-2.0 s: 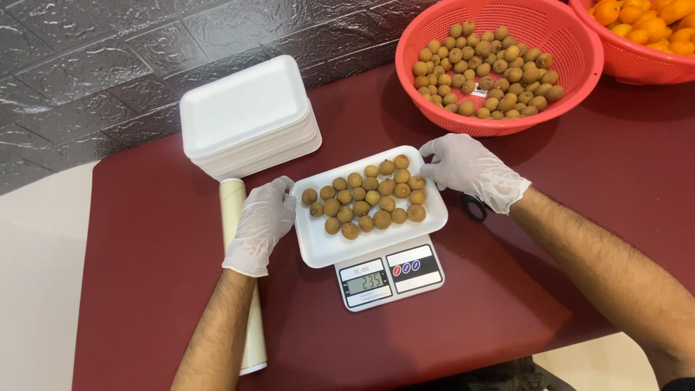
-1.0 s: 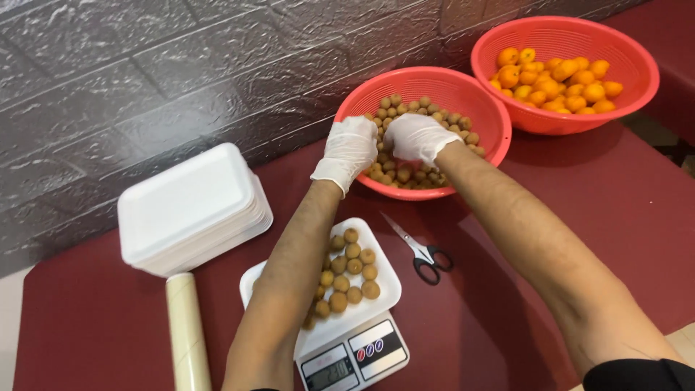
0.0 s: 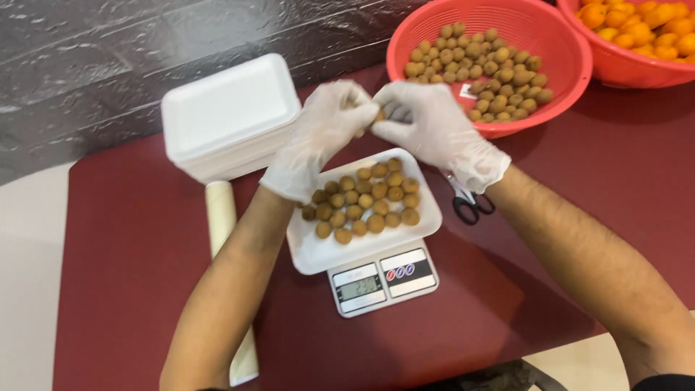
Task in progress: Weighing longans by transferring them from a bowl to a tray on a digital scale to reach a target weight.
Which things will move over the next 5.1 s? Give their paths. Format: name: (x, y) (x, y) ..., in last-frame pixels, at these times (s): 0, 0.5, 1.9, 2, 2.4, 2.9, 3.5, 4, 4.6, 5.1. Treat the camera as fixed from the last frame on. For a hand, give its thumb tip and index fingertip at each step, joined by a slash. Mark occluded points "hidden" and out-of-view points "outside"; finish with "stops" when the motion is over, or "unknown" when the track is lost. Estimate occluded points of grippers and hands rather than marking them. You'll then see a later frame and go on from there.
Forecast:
small brown longan: (379, 113) (304, 221) hidden hidden hidden hidden (296, 272) stops
small brown longan: hidden hidden hidden hidden hidden hidden (317, 193) (282, 231) (301, 246) (301, 246)
left hand: (373, 113)/(373, 114) (296, 225)/(296, 218) (412, 91)/(411, 91) (416, 80)/(418, 82) (421, 86)/(420, 91) (435, 58)/(434, 58) (322, 197)/(326, 188) (286, 244)/(288, 233) (320, 153)/(324, 165) (414, 79)/(413, 84)
right hand: (378, 130)/(372, 108) (311, 231)/(307, 213) (459, 89)/(453, 79) (452, 89)/(441, 78) (439, 94)/(438, 86) (427, 77)/(435, 53) (322, 210)/(312, 186) (300, 244)/(296, 227) (418, 98)/(411, 100) (446, 91)/(433, 78)

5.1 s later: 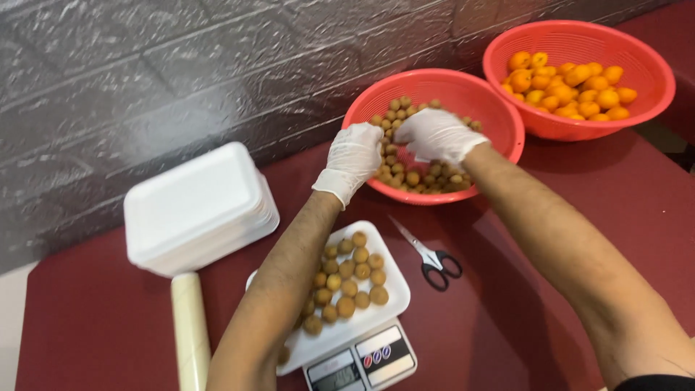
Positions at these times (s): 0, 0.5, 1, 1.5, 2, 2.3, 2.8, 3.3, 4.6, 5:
small brown longan: hidden hidden (386, 134) (323, 277) (302, 323) (306, 322) (303, 331) stops
left hand: (376, 143)/(376, 146) (373, 149)/(371, 151) (381, 135)/(380, 140) (312, 273)/(312, 264) (291, 335)/(279, 314) (287, 314)/(276, 302) (291, 313)/(275, 298) (355, 179)/(351, 182) (407, 143)/(412, 146) (389, 171)/(375, 189)
right hand: (405, 150)/(392, 139) (388, 159)/(393, 151) (386, 148)/(375, 132) (323, 288)/(320, 269) (310, 329)/(314, 315) (316, 331)/(318, 315) (328, 279)/(328, 269) (434, 131)/(427, 121) (418, 146)/(414, 142) (386, 193)/(382, 184)

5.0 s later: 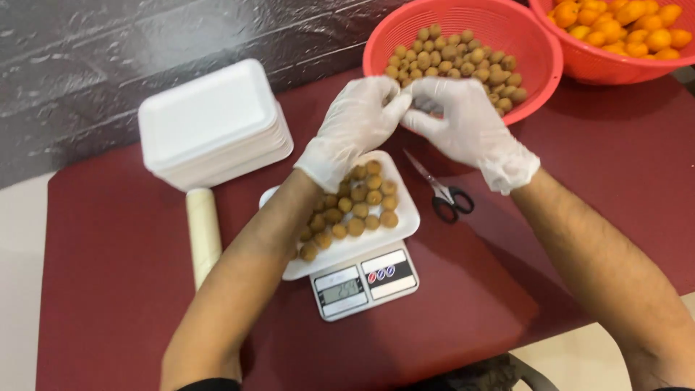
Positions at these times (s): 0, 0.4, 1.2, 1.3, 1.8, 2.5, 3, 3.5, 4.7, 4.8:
small brown longan: (406, 98) (339, 208) (333, 241) (332, 241) (329, 245) (332, 245) stops
left hand: (408, 96)/(391, 115) (329, 229)/(325, 206) (311, 256)/(305, 221) (310, 259)/(303, 222) (303, 264)/(298, 229) (311, 262)/(310, 233) (304, 256)/(311, 232) (310, 258)/(314, 232) (306, 268)/(296, 231) (314, 265)/(305, 228)
right hand: (402, 117)/(399, 108) (350, 227)/(340, 209) (343, 248)/(344, 231) (339, 248)/(340, 231) (336, 251)/(339, 232) (341, 253)/(337, 230) (343, 248)/(345, 231) (360, 238)/(352, 219) (395, 229)/(393, 200) (394, 229)/(392, 204)

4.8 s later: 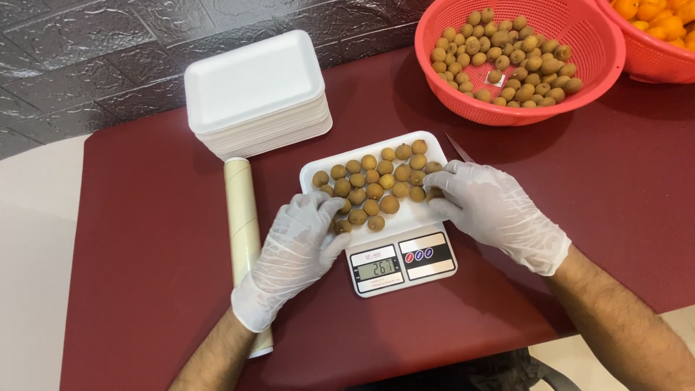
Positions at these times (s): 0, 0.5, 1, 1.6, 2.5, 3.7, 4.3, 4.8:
small brown longan: hidden hidden hidden hidden (424, 155) (399, 206) stops
left hand: (349, 243)/(344, 204) (391, 150)/(388, 139) (473, 71)/(472, 69) (488, 73)/(475, 70) (433, 156)/(418, 171) (411, 137)/(404, 145) (432, 75)/(420, 89) (461, 55)/(460, 60)
right hand: (432, 212)/(431, 188) (500, 96)/(494, 88) (494, 75)/(488, 69) (491, 82)/(491, 73) (417, 172)/(419, 155) (467, 147)/(464, 137) (517, 59)/(511, 58) (514, 52)/(497, 55)

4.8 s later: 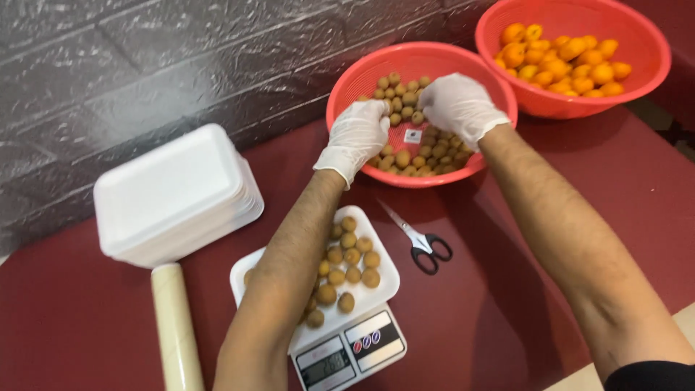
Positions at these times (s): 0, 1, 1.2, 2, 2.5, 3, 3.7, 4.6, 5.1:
small brown longan: hidden hidden (399, 94) (353, 213) (360, 282) (360, 281) (360, 288) (345, 291) (345, 291)
left hand: (384, 120)/(384, 123) (396, 108)/(395, 107) (400, 101)/(397, 99) (355, 207)/(354, 198) (354, 290)/(343, 273) (348, 284)/(338, 284) (348, 287)/(342, 278) (405, 123)/(404, 124) (428, 121)/(434, 114)
right hand: (432, 107)/(419, 110) (397, 121)/(398, 105) (396, 107)/(396, 96) (349, 228)/(342, 197) (368, 287)/(359, 270) (370, 288)/(363, 271) (369, 287)/(365, 277) (452, 116)/(441, 104) (444, 124)/(443, 112)

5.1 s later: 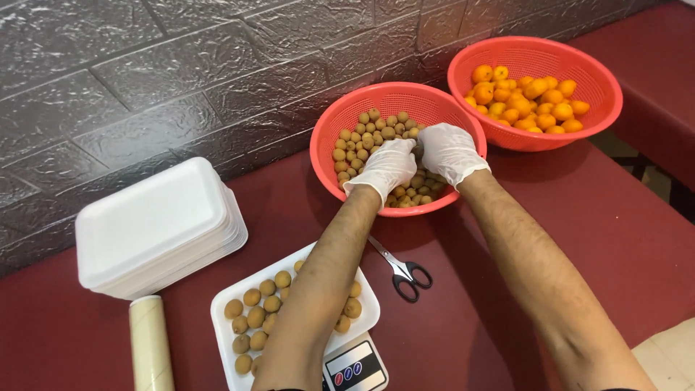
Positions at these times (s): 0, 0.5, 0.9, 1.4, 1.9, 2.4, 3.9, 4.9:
small brown longan: hidden (414, 139) (389, 184) (331, 296) (323, 330) (320, 333) (311, 331) (311, 331)
left hand: (409, 153)/(415, 146) (416, 140)/(419, 142) (394, 185)/(387, 177) (329, 307)/(328, 290) (321, 342)/(311, 318) (305, 352)/(297, 318) (266, 355)/(253, 336) (263, 315)/(263, 298)
right hand: (425, 154)/(424, 144) (409, 153)/(411, 133) (383, 193)/(384, 180) (333, 314)/(323, 291) (325, 341)/(321, 324) (329, 336)/(329, 325) (314, 337)/(323, 328) (308, 297)/(314, 289)

